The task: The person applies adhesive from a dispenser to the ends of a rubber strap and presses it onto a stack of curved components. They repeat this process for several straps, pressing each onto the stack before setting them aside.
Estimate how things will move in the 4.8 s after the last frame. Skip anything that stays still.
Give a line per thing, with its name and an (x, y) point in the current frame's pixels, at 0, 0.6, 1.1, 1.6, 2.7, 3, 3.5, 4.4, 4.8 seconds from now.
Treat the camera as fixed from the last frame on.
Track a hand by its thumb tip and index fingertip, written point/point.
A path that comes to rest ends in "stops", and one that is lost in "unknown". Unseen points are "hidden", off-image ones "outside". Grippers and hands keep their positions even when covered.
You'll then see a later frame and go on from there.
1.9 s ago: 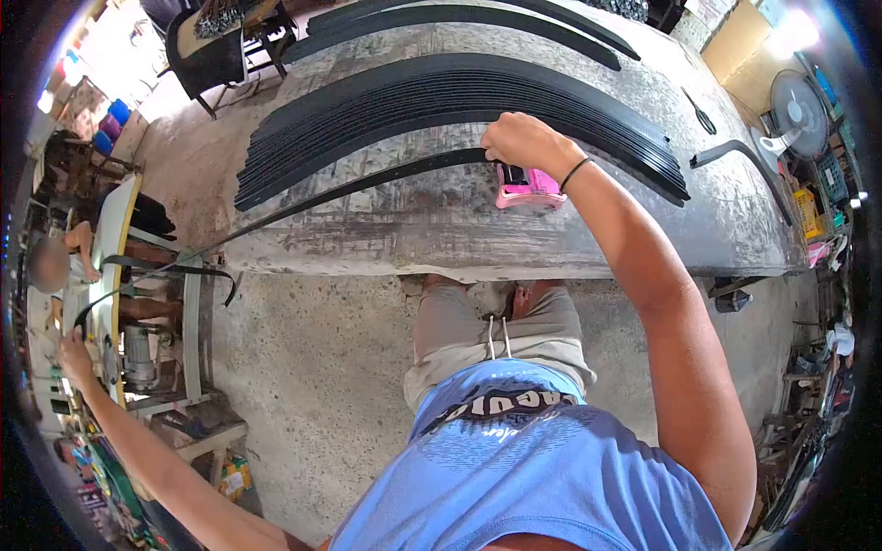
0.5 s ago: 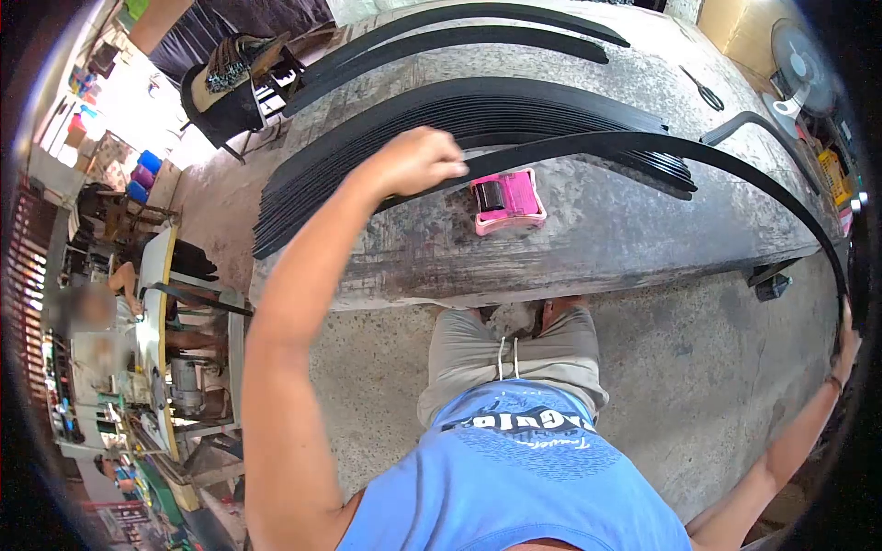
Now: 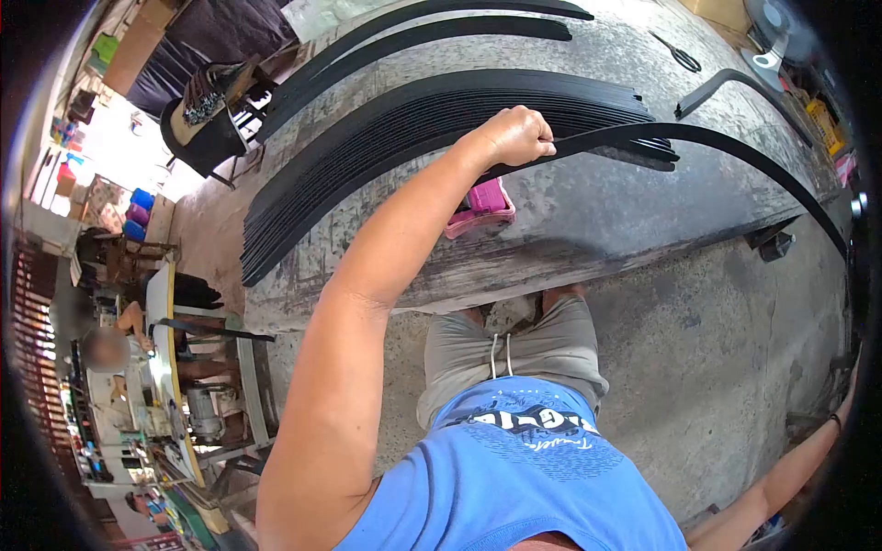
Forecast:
long black strap with punched holes: (755, 158) (752, 168) (712, 167) (641, 162) (418, 201) (337, 240) (273, 289) (266, 293) (258, 292)
left hand: (552, 151)/(544, 142) (540, 160)/(535, 154) (494, 176)/(490, 170) (432, 197)/(429, 190) (250, 310)/(246, 313) (206, 357)/(204, 358) (165, 417)/(164, 419) (154, 414)/(154, 420) (146, 414)/(144, 416)

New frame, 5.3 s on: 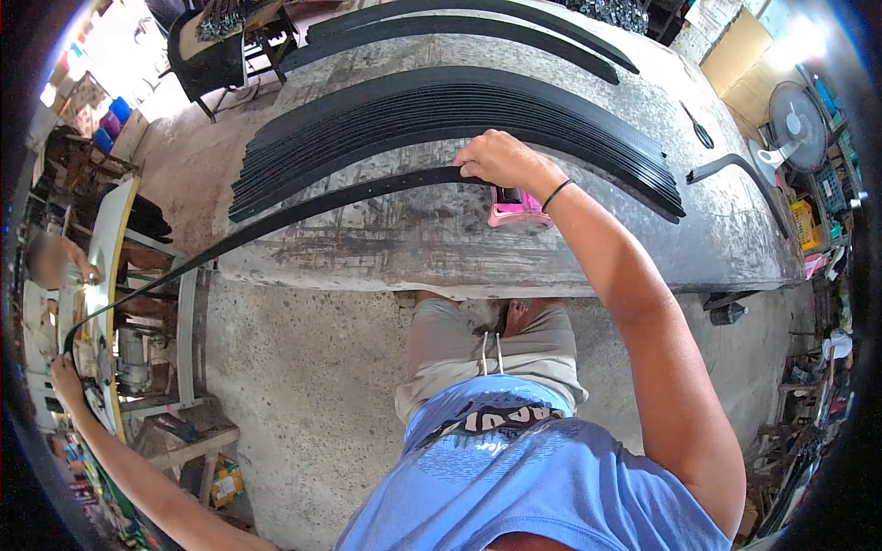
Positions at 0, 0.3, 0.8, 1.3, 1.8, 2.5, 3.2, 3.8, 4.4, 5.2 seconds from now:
long black strap with punched holes: (249, 233) (236, 231) (427, 139) (528, 136) (502, 151) (536, 156) (537, 156) (507, 154) (542, 157) (600, 173)
left hand: (63, 355)/(62, 360) (51, 344)/(48, 348) (52, 224)/(47, 217) (262, 130)/(243, 131) (311, 237)/(319, 233) (390, 179)/(379, 167) (392, 181)/(381, 168) (350, 186)/(346, 193) (394, 241)/(401, 248) (683, 291)/(677, 298)
right hand: (464, 172)/(459, 165) (462, 172)/(457, 165) (712, 120)/(708, 113) (746, 211)/(750, 213) (671, 277)/(669, 276) (478, 261)/(455, 198) (446, 257)/(398, 212) (518, 256)/(508, 216) (611, 287)/(622, 275) (699, 295)/(719, 286)

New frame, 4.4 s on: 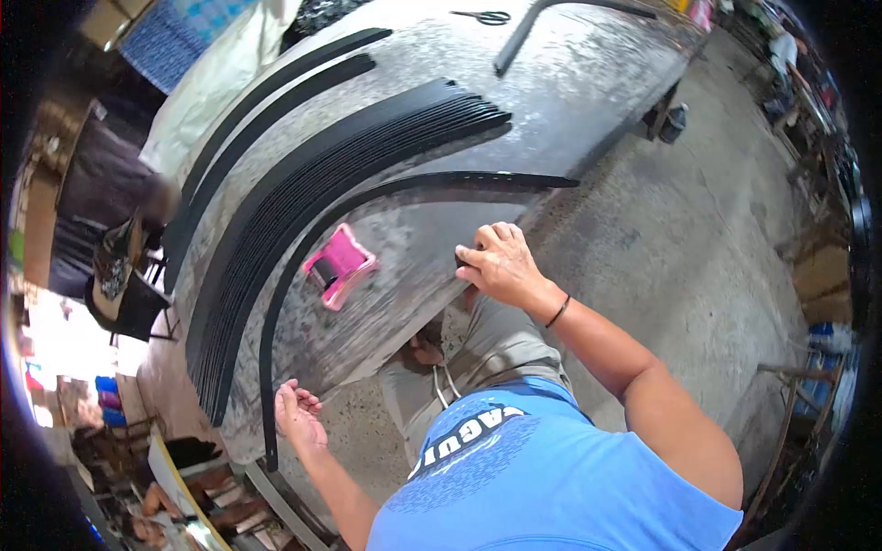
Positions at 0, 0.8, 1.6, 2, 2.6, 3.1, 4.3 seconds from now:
long black strap with punched holes: (324, 225) (359, 199) (349, 199) (344, 200) (340, 203) (338, 205) (275, 265)
left hand: (280, 385)/(293, 382) (544, 204)/(550, 211) (544, 159)/(544, 166) (541, 159)/(540, 168) (540, 157)/(541, 161) (540, 152)/(543, 155) (322, 349)/(309, 359)
right hand: (465, 271)/(468, 250) (576, 182)/(598, 145) (568, 190)/(579, 143) (564, 187)/(573, 144) (568, 189)/(575, 147) (572, 193)/(572, 160) (576, 170)/(579, 134)

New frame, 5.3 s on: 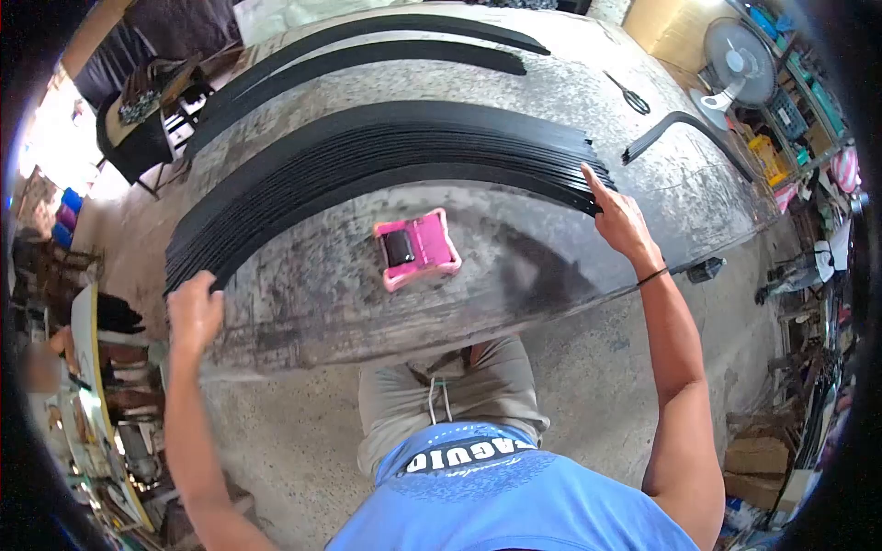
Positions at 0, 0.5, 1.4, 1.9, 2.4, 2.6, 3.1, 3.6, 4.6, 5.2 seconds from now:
long black strap with punched holes: (407, 172) (336, 72) (322, 61) (345, 56) (352, 59) (354, 60) (370, 59) (336, 67) (327, 72) (355, 65)
left hand: (216, 293)/(209, 282) (201, 161)/(197, 157) (228, 131)/(225, 126) (229, 135)/(220, 132) (225, 140)/(218, 137) (227, 139)/(219, 136) (225, 141)/(216, 138) (220, 146)/(213, 144) (221, 145)/(207, 146) (391, 81)/(384, 71)
right hand: (606, 210)/(586, 160) (535, 86)/(512, 47) (472, 63)/(455, 34) (487, 75)/(480, 38) (481, 72)/(475, 40) (483, 69)/(477, 37) (475, 83)/(481, 69) (481, 89)/(483, 76) (498, 95)/(498, 81) (474, 85)/(485, 73)

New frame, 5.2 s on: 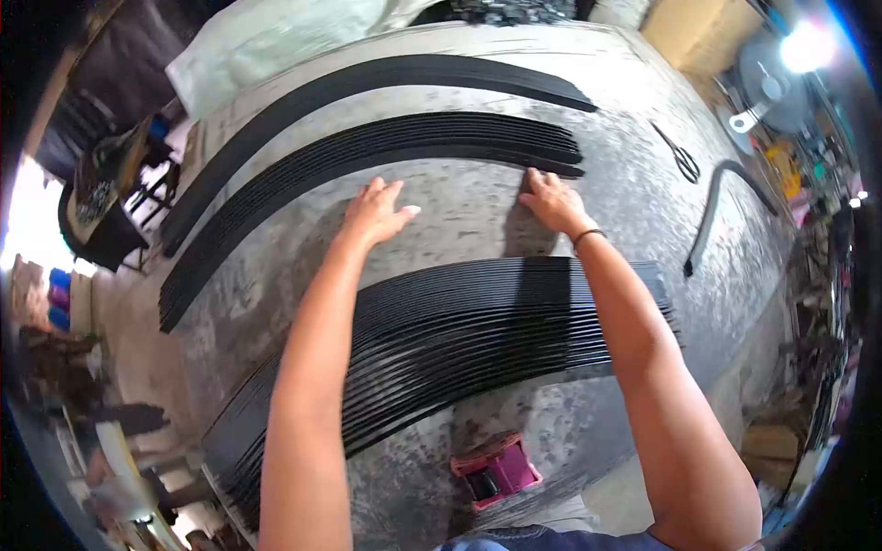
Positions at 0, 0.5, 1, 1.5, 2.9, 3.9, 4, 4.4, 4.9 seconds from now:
long black strap with punched holes: (345, 168) (365, 161) (361, 161) (363, 161) (376, 151) stops
left hand: (410, 210)/(391, 183) (472, 188)/(448, 157) (472, 187)/(444, 154) (473, 187)/(444, 153) (415, 196)/(370, 167) (444, 284)/(429, 282) (446, 290)/(433, 285) (446, 301)/(431, 290) (466, 310)/(442, 296)
right hand: (523, 198)/(533, 170) (522, 196)/(538, 167) (520, 196)/(539, 162) (519, 198)/(541, 160) (523, 202)/(537, 188) (690, 266)/(705, 252) (692, 268)/(706, 253) (692, 271)/(701, 264) (697, 265)/(703, 260)

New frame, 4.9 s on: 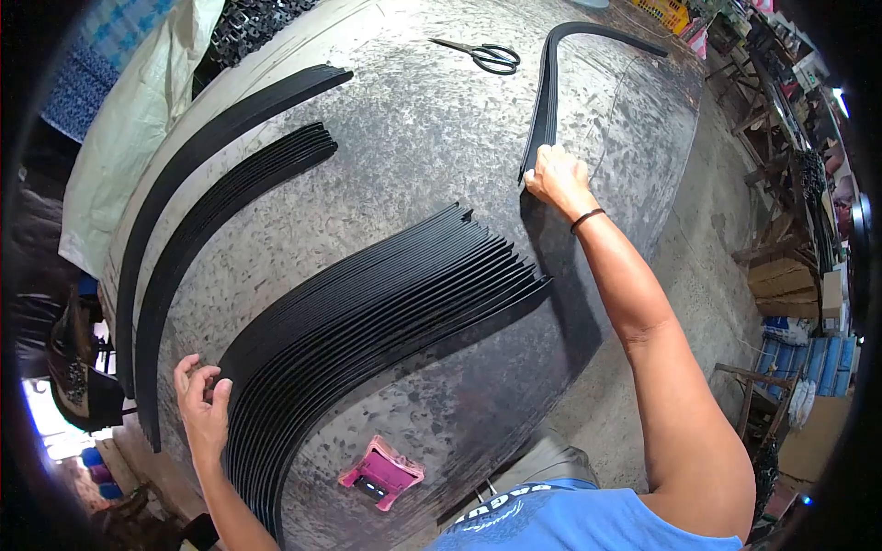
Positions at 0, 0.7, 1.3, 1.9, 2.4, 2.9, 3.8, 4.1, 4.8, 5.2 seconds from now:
long black strap with punched holes: (560, 33) (556, 42) (685, 99) (630, 273) (559, 460) (536, 477) (559, 475) (557, 483) (557, 486) (558, 446)
left hand: (225, 380)/(214, 374) (231, 411)/(216, 396) (294, 465)/(272, 441) (501, 549)/(497, 528) (470, 521)/(458, 517) (433, 516)/(425, 514) (447, 513)/(438, 512) (450, 517)/(443, 518) (449, 517)/(441, 518) (439, 509)/(433, 508)
right hand: (537, 169)/(545, 159) (614, 104)/(613, 91) (773, 243)/(772, 233) (580, 396)/(582, 384) (477, 512)/(471, 515) (416, 522)/(396, 519) (497, 525)/(485, 529) (488, 533)/(471, 538) (489, 534)/(473, 538) (520, 507)/(511, 508)

